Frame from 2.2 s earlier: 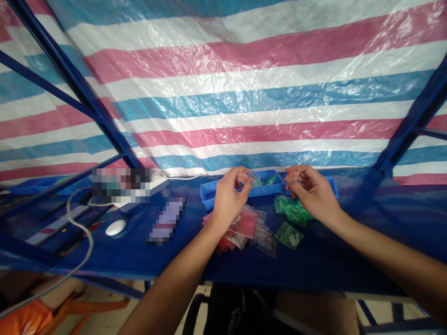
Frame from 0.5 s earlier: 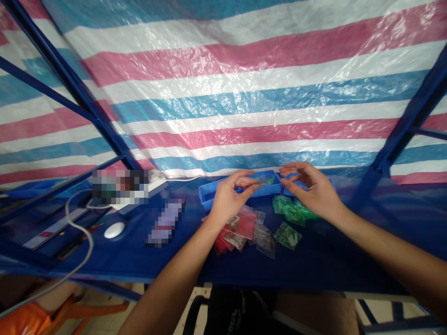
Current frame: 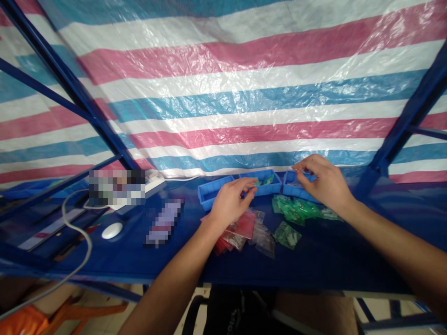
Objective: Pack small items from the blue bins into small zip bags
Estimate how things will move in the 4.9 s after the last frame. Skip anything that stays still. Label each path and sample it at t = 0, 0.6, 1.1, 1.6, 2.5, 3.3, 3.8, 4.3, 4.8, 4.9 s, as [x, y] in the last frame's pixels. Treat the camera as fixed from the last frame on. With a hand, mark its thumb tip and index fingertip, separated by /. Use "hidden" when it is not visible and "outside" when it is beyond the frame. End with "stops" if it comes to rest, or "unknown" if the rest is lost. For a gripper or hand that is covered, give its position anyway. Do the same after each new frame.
small clear zip bag: [293, 169] [287, 178] hidden hidden hidden hidden hidden hidden hidden hidden
small clear zip bag: [253, 187] [259, 192] [264, 197] [267, 194] [269, 194] [271, 197] [270, 199] [272, 195] [269, 194] [267, 194]
left hand: [257, 191]/[261, 182] [260, 218]/[267, 210] [258, 207]/[267, 203] [263, 204]/[271, 194] [266, 199]/[272, 194] [267, 202]/[277, 198] [275, 209]/[280, 191] [268, 201]/[274, 194] [264, 199]/[267, 195] [264, 199]/[268, 194]
right hand: [298, 172]/[292, 170] [287, 182]/[286, 185] [272, 201]/[268, 195] [269, 203]/[269, 192] [271, 203]/[270, 188] [272, 207]/[269, 193] [274, 194]/[271, 184] [274, 193]/[269, 188] [274, 198]/[266, 197] [272, 199]/[267, 196]

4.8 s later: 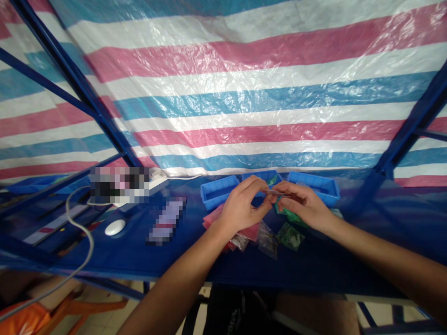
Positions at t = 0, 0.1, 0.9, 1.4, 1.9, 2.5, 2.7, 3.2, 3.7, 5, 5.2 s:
small clear zip bag: [274, 195] [272, 194] [278, 197] [277, 191] [275, 191] [279, 188] [273, 190] [298, 179] [301, 185] hidden hidden
small green zip bag: [291, 236] [291, 236] [291, 236] [291, 236] [291, 236] [291, 236] [291, 236] [291, 236] [291, 236] [263, 198] [262, 196]
left hand: [269, 200]/[272, 195] [269, 199]/[273, 195] [276, 203]/[279, 198] [278, 202]/[279, 192] [275, 199]/[276, 192] [246, 182]/[248, 180] [269, 198]/[278, 195] [273, 210]/[275, 205] [273, 213]/[273, 207] [269, 203]/[272, 185] [267, 200]/[272, 186]
right hand: [279, 199]/[271, 197] [277, 199]/[272, 196] [279, 205]/[283, 204] [279, 196]/[280, 201] [280, 191]/[278, 194] [279, 191]/[276, 187] [276, 197]/[274, 187] [298, 179]/[295, 171] [306, 244]/[298, 205] [277, 200]/[269, 193] [273, 201]/[270, 190]

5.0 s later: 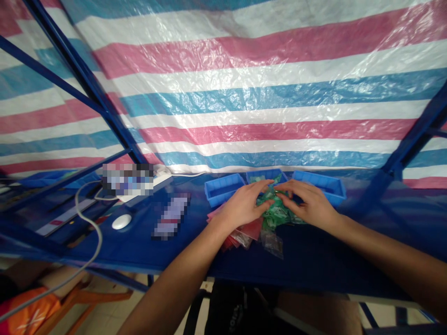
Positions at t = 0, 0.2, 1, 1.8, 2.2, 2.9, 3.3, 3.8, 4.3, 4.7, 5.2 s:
small green zip bag: [269, 195] [268, 193] [277, 196] [278, 196] [275, 189] [279, 198] [273, 191] [278, 190] [276, 186] [278, 191] [274, 191]
left hand: [273, 201]/[277, 183] [271, 198]/[277, 183] [277, 202]/[285, 193] [274, 201]/[285, 189] [272, 194]/[277, 171] [279, 205]/[288, 195] [273, 191]/[274, 177] [276, 198]/[280, 189] [276, 190]/[274, 188] [282, 204]/[285, 190] [274, 192]/[276, 177]
right hand: [281, 198]/[274, 191] [278, 199]/[275, 188] [282, 187]/[278, 184] [281, 191]/[285, 198] [281, 190]/[277, 183] [282, 190]/[279, 184] [278, 195]/[284, 205] [284, 183]/[293, 199] [279, 193]/[279, 194] [284, 186]/[281, 175] [281, 188]/[289, 201]

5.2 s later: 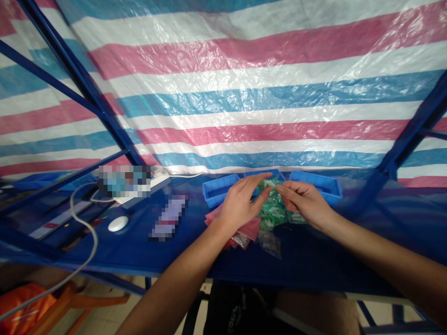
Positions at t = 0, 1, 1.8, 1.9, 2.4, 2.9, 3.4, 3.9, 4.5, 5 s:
small green zip bag: [271, 191] [273, 186] [273, 185] [273, 184] [275, 185] [274, 189] [301, 169] hidden hidden hidden
left hand: [271, 193]/[274, 177] [272, 192]/[272, 190] [271, 190]/[272, 193] [271, 191]/[272, 193] [270, 191]/[274, 186] [272, 193]/[275, 191] [282, 214]/[282, 198] [278, 216]/[280, 206] [270, 195]/[274, 193] [271, 193]/[275, 192]
right hand: [279, 188]/[286, 201] [275, 195]/[277, 194] [276, 193]/[278, 188] [276, 192]/[278, 188] [276, 194]/[276, 186] [273, 198]/[273, 191] [301, 172]/[295, 167] [276, 190]/[265, 183] [279, 192]/[274, 183] [275, 196]/[277, 188]

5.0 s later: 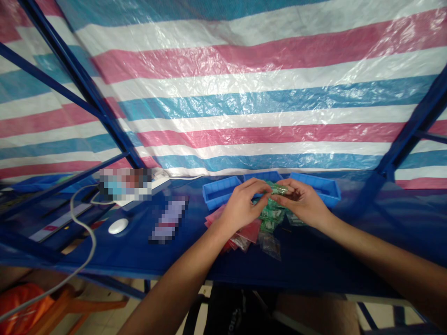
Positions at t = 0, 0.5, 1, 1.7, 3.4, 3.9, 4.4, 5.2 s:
small green zip bag: [277, 192] [275, 197] [272, 191] [271, 194] [243, 197] [248, 193] [255, 191] [264, 187]
left hand: [270, 195]/[275, 194] [275, 200]/[280, 188] [271, 194]/[275, 178] [271, 196]/[275, 186] unknown
right hand: [274, 198]/[276, 190] [277, 190]/[271, 184] [278, 191]/[285, 204] [281, 185]/[283, 202] [249, 195]/[254, 198] [254, 192]/[259, 195] [266, 186]/[269, 186] [272, 191]/[269, 186]

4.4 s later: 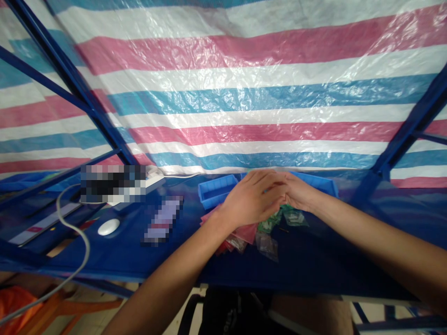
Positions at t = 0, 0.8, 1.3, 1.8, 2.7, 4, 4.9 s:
small green zip bag: [253, 191] [263, 186] [266, 189] [267, 184] [268, 182] [266, 179] [260, 184]
left hand: [281, 200]/[293, 194] [264, 194]/[267, 168] [270, 202]/[280, 180] [265, 191]/[271, 179] [267, 190]/[270, 175] [261, 183]/[267, 178] [256, 195]/[256, 186]
right hand: [264, 186]/[268, 186] [271, 191]/[267, 186] [274, 187]/[274, 177] [272, 190]/[269, 192] [273, 187]/[271, 184] [276, 184]/[274, 186] [266, 200]/[265, 199]

